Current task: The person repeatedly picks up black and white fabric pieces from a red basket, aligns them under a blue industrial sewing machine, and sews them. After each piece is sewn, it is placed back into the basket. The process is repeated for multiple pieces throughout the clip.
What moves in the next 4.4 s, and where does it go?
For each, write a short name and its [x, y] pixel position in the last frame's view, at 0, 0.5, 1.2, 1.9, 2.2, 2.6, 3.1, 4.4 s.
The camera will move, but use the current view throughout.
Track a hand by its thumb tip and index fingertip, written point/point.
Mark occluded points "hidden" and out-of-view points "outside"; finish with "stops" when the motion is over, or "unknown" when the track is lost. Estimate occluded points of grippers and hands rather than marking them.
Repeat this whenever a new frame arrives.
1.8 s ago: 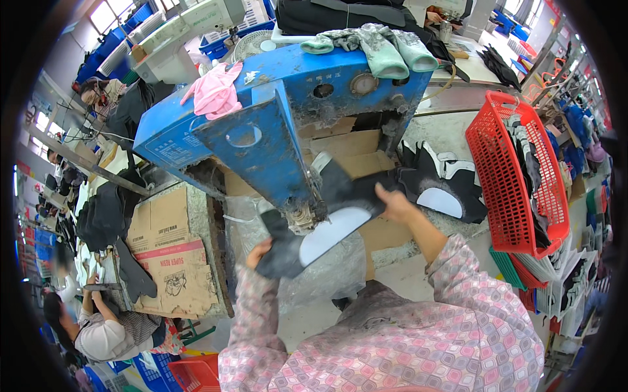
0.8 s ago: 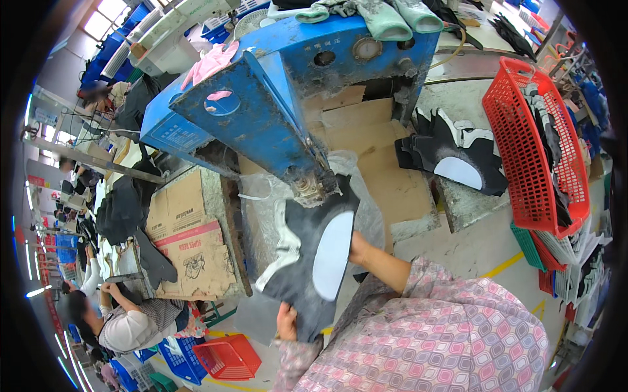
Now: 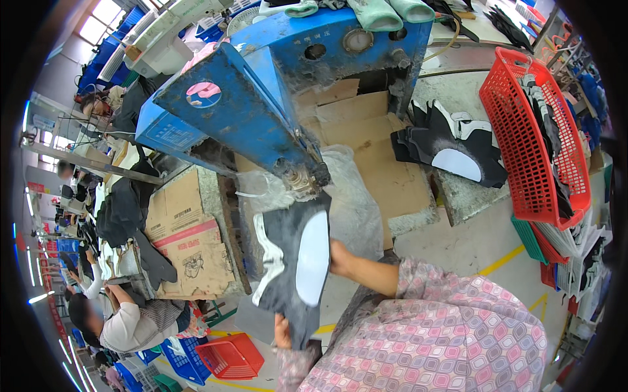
black fabric shoe upper with white patch: [294, 261] [296, 267] [290, 242] [313, 218] [362, 226] [458, 177] [557, 136] [552, 145]
left hand: [281, 327]/[279, 306] [288, 328]/[284, 307] [286, 294]/[281, 274] [294, 276]/[295, 254] [322, 283]/[325, 259] [411, 218]/[416, 191] [540, 128]/[541, 130] [427, 171]/[410, 153]
right hand: [318, 245]/[307, 246] [317, 250]/[307, 251] [319, 244]/[309, 236] [349, 222]/[339, 210] [391, 227]/[374, 224] [491, 216]/[467, 203] [579, 168]/[562, 162] [482, 168]/[490, 160]

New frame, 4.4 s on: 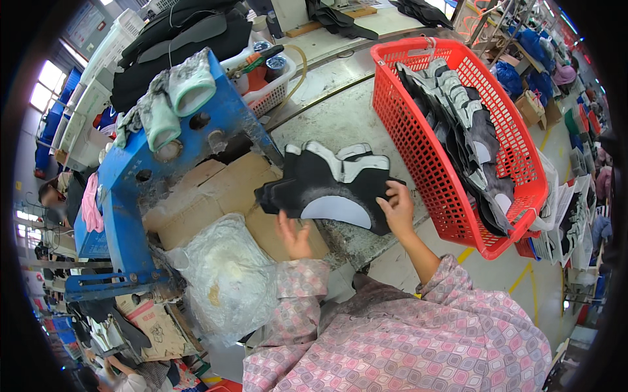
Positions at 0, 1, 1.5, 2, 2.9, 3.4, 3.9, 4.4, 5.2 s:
black fabric shoe upper with white patch: [337, 190] [250, 295] [246, 303] [265, 283] [259, 276] [245, 284] [233, 290] [227, 303] [227, 331]
left hand: [306, 227]/[285, 212] [228, 336]/[224, 328] [237, 343]/[242, 337] [250, 325]/[263, 322] [255, 318]/[268, 316] [241, 331]/[255, 332] [215, 335]/[209, 323] [207, 341]/[200, 330] [213, 370]/[204, 361]
right hand: [380, 200]/[390, 187] [303, 315]/[303, 305] [291, 299]/[296, 290] [308, 271]/[306, 265] [302, 267]/[302, 258] [287, 267]/[287, 261] [277, 274]/[276, 272] [268, 297]/[266, 289] [265, 321]/[265, 308]

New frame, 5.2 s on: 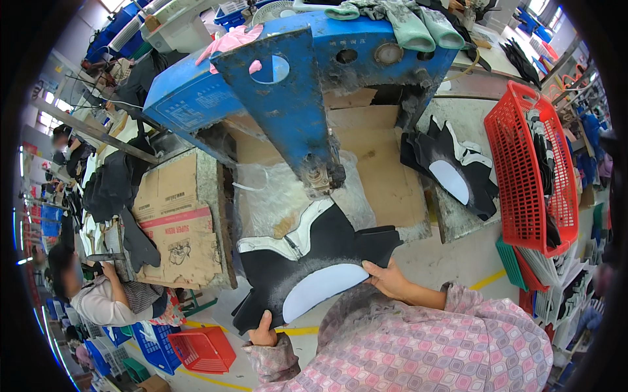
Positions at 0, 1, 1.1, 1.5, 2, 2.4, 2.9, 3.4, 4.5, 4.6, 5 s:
black fabric shoe upper with white patch: [312, 267] [292, 253] [297, 237] [309, 241] [313, 221] [315, 237] [322, 222] [330, 206] [365, 209] [369, 223] [373, 206]
left hand: [266, 312]/[255, 299] [241, 276]/[234, 265] [249, 275]/[241, 268] [263, 274]/[252, 262] [263, 270]/[259, 261] [266, 268]/[260, 257] [270, 262]/[268, 252] [282, 257]/[280, 245] [316, 267]/[317, 274] [319, 269]/[324, 273] [328, 257]/[321, 268]
right hand: [366, 264]/[366, 251] [346, 244]/[346, 244] [352, 249]/[355, 251] [362, 249]/[360, 242] [369, 239]/[371, 250] [372, 239]/[374, 251] [380, 231]/[381, 243] [387, 221]/[389, 234] [415, 224]/[418, 235] [422, 228]/[422, 231] [423, 214]/[424, 223]

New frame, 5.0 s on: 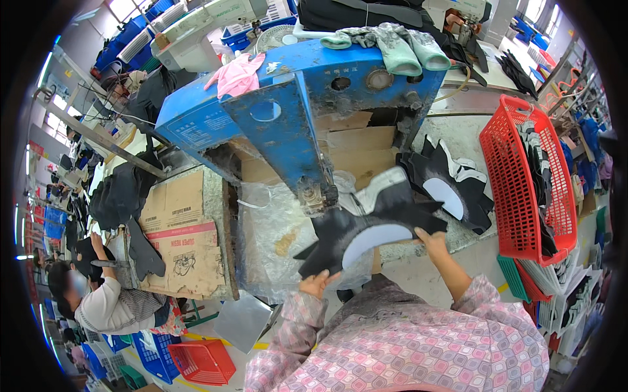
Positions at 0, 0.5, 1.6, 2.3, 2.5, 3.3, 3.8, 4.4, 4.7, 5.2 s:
black fabric shoe upper with white patch: [369, 223] [346, 215] [311, 238] [359, 225] [368, 229] [361, 230] [374, 235] [390, 246] [383, 219] [352, 198]
left hand: [326, 271]/[319, 281] [311, 256]/[307, 260] [258, 268]/[254, 256] [309, 234]/[324, 222] [329, 242]/[344, 233] [320, 242]/[334, 230] [326, 236]/[339, 223] [349, 247]/[363, 235] [342, 228]/[357, 216] [257, 217]/[283, 206]
right hand: [418, 230]/[419, 239] [398, 217]/[403, 229] [359, 241]/[362, 247] [407, 253]/[404, 246] [420, 272]/[418, 265] [411, 280]/[410, 271] [417, 279]/[416, 267] [438, 287]/[436, 280] [430, 271]/[433, 255] [407, 198]/[415, 193]

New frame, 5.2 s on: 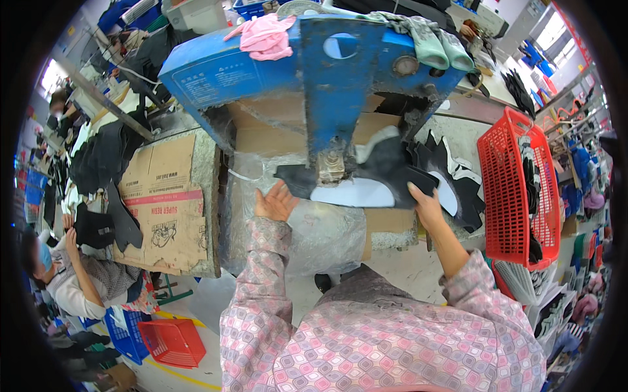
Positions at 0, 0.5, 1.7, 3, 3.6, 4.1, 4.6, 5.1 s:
black fabric shoe upper with white patch: [355, 178] [307, 175] [327, 171] [283, 269] [295, 243] [272, 260] [286, 246] [294, 230]
left hand: [251, 188]/[280, 180] [203, 203]/[231, 189] [267, 181]/[276, 180] [244, 312]/[252, 306] [262, 295]/[267, 304] [246, 306]/[259, 303] [250, 301]/[261, 290] [271, 277]/[273, 281]
right hand: [411, 186]/[416, 183] [371, 173]/[376, 171] [385, 150]/[389, 151] [319, 235]/[310, 233] [323, 231]/[313, 229] [302, 238]/[289, 238] [318, 230]/[304, 228] [339, 219]/[314, 219]

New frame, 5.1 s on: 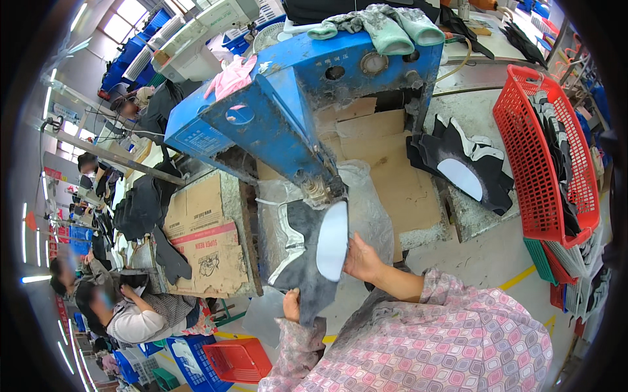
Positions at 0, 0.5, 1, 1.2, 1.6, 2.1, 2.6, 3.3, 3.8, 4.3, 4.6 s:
black fabric shoe upper with white patch: [314, 247] [308, 262] [307, 254] [321, 239] [373, 254] [511, 254] [582, 176] [584, 171] hidden hidden hidden
black fabric shoe upper with white patch: [465, 168] [465, 168] [465, 168] [465, 168] [465, 168] [465, 168] [465, 168] [465, 168] [462, 160] [468, 170] [412, 244]
left hand: [301, 291]/[305, 294] [292, 300]/[301, 294] [289, 291]/[300, 288] [303, 282]/[307, 288] [332, 290]/[337, 298] [452, 261]/[444, 272] [564, 166]/[558, 170] [508, 121]/[511, 135] [444, 175]/[430, 160] [427, 203]/[409, 191] [382, 268]/[385, 259]
right hand: [356, 228]/[334, 232] [355, 241]/[333, 248] [365, 238]/[340, 240] [382, 233]/[355, 234] [414, 251]/[397, 247] [537, 303]/[531, 269] [595, 202]/[585, 193] [587, 216]/[587, 203] [490, 176]/[495, 174] [514, 182]/[517, 187] [464, 215]/[470, 217]

